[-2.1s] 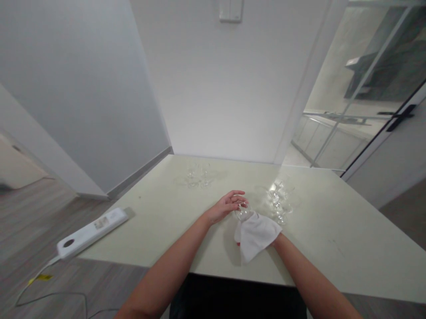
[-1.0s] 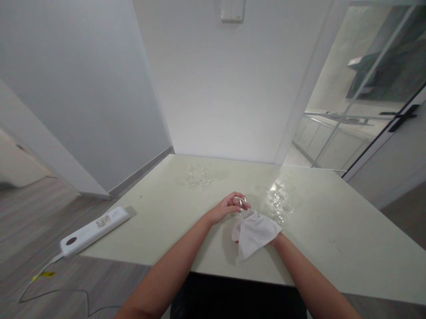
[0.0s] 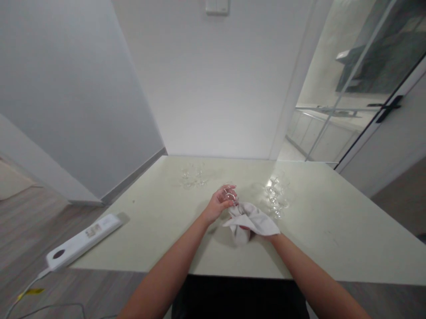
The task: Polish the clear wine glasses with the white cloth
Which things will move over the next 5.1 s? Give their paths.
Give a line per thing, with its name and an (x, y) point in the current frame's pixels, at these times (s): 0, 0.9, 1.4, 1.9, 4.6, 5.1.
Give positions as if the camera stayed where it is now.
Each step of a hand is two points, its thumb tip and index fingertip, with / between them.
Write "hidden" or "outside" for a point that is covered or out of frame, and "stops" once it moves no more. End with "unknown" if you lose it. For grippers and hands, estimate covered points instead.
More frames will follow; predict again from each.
clear wine glass: (234, 202) (234, 208) (236, 204) (232, 193) hidden hidden
clear wine glass: hidden hidden hidden hidden (204, 180) (238, 205)
left hand: (233, 202)/(233, 187) (240, 217)/(232, 191) (244, 213)/(232, 190) (240, 193)/(229, 179) (211, 181)/(206, 178) (230, 205)/(234, 202)

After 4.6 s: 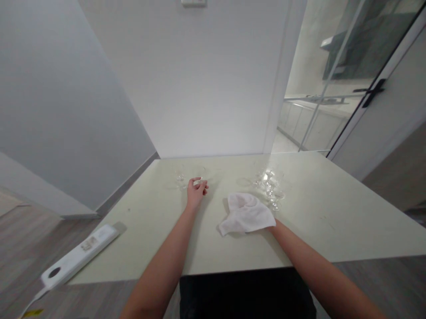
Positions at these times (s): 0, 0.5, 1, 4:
clear wine glass: (199, 181) (235, 201) (239, 202) (240, 210)
left hand: (207, 181)/(201, 178) (228, 203)/(232, 199) (230, 202)/(228, 206) (227, 196)/(228, 199)

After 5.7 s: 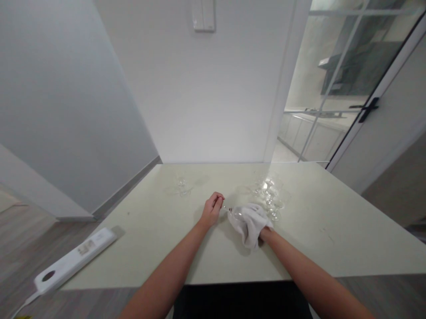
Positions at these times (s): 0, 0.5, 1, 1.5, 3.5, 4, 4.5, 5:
clear wine glass: (236, 214) (244, 207) (239, 208) (239, 212) (237, 215) (236, 210) (234, 206) (231, 204)
left hand: (222, 198)/(223, 200) (238, 220)/(233, 214) (231, 212)/(231, 202) (234, 214)/(238, 200) (233, 211)/(238, 195) (231, 206)/(231, 193) (227, 201)/(226, 191) (232, 206)/(223, 189)

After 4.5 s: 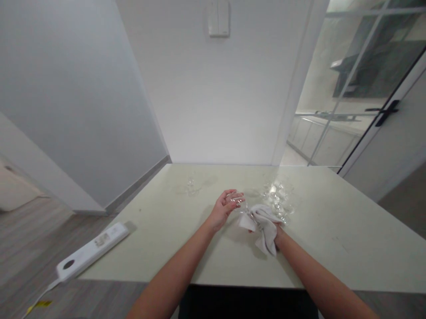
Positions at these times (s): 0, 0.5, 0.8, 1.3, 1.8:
white cloth: (256, 227) (255, 224) (253, 228) (255, 243) (255, 242)
left hand: (236, 202)/(234, 192) (241, 208)/(231, 190) (243, 213)/(235, 191) (243, 206)/(231, 188) (248, 210)/(239, 195)

